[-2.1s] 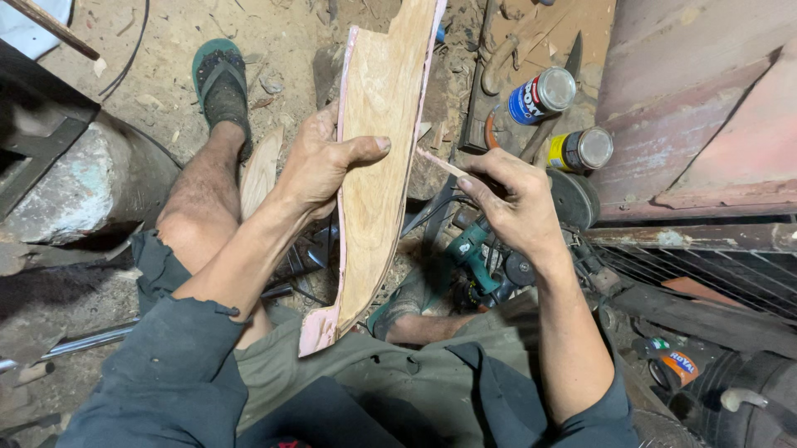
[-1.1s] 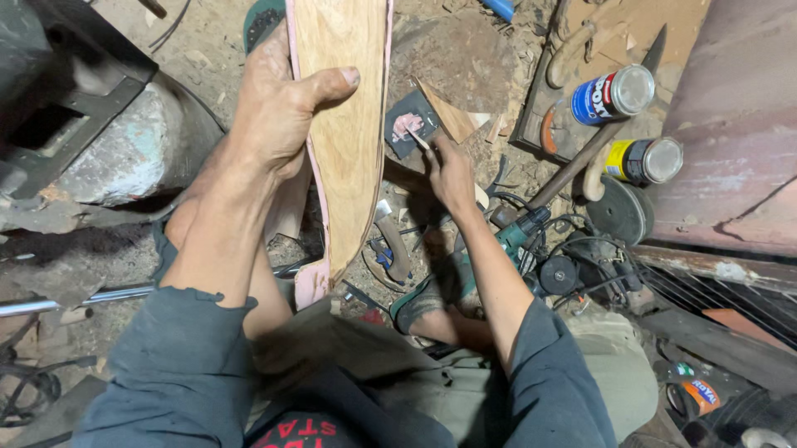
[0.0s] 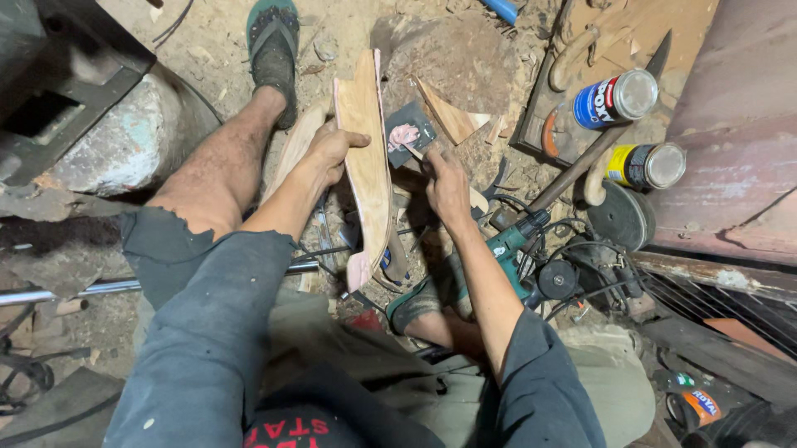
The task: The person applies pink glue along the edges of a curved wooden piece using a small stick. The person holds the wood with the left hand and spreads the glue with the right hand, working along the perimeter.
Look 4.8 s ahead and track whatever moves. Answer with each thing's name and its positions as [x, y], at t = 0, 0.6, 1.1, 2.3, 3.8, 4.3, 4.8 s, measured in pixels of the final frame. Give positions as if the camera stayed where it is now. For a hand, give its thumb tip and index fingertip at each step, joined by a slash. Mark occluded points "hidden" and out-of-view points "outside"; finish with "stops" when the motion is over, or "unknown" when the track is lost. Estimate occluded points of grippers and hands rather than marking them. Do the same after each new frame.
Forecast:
curved wooden piece with pink edges: [365, 168] [366, 162] [371, 165] [418, 123] [414, 121] [421, 138] [412, 120]
small wooden glue stick: [417, 154] [425, 158] [433, 151] [482, 168] [474, 201] [472, 178] [478, 194]
left hand: [369, 138]/[371, 120] [367, 133]/[364, 112] [374, 139]/[371, 114] [429, 78]/[431, 43] [427, 72]/[433, 40] [437, 83]/[460, 69] [427, 65]/[434, 47]
right hand: [439, 176]/[429, 160] [434, 166]/[431, 160] [440, 159]/[431, 152] [501, 187]/[507, 171] [490, 217]/[497, 198] [477, 196]/[472, 183] [497, 213]/[486, 206]

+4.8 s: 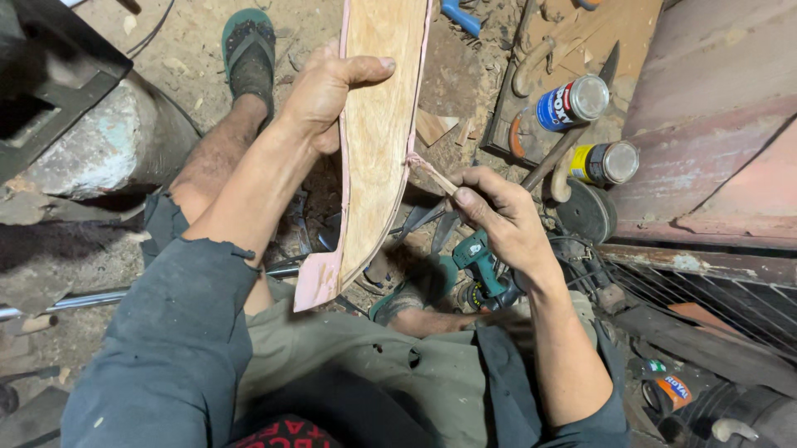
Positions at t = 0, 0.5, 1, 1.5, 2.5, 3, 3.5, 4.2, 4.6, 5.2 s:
small wooden glue stick: [441, 180] [449, 169] [435, 202] [437, 168] [420, 210] [436, 161] [449, 159] [450, 190] [430, 192] [425, 185]
left hand: [388, 62]/[394, 47] [382, 62]/[389, 36] [382, 65]/[382, 28] [388, 69]/[389, 41] [377, 71]/[377, 44] [386, 79]/[387, 46] [388, 76]/[390, 43] [383, 65]/[392, 46] [373, 57]/[376, 39] [369, 56]/[373, 49]
right hand: [459, 197]/[450, 192] [465, 189]/[471, 173] [456, 209]/[455, 192] [463, 184]/[457, 169] [439, 218]/[437, 207] [452, 178]/[457, 166] [465, 178]/[462, 171] [461, 205]/[458, 193] [442, 209]/[445, 192] [444, 199]/[445, 184]

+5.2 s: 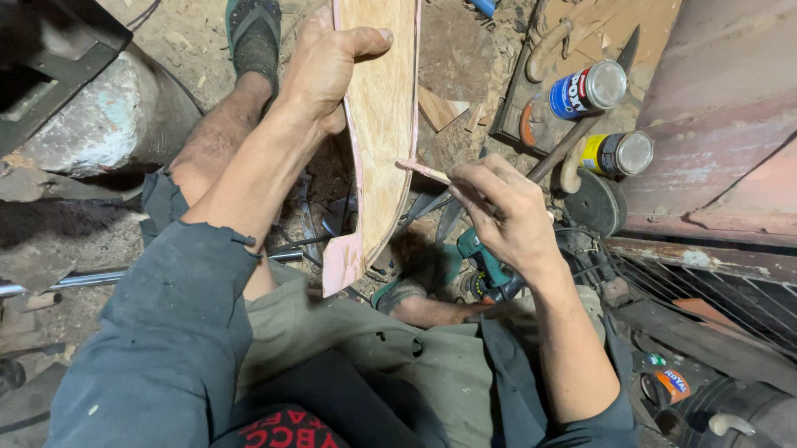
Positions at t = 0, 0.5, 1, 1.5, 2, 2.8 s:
small wooden glue stick: [436, 175] [450, 168] [448, 181] [446, 198] [444, 182] [426, 201]
left hand: [383, 39]/[386, 32] [382, 43]/[384, 26] [383, 44]/[385, 34] [380, 41]/[382, 21] [383, 38]/[375, 9] [385, 50]/[383, 29]
right hand: [455, 191]/[457, 175] [461, 187]/[464, 171] [457, 201]/[457, 187] [458, 214]/[459, 197] [462, 201]/[462, 181] [446, 219]/[442, 202]

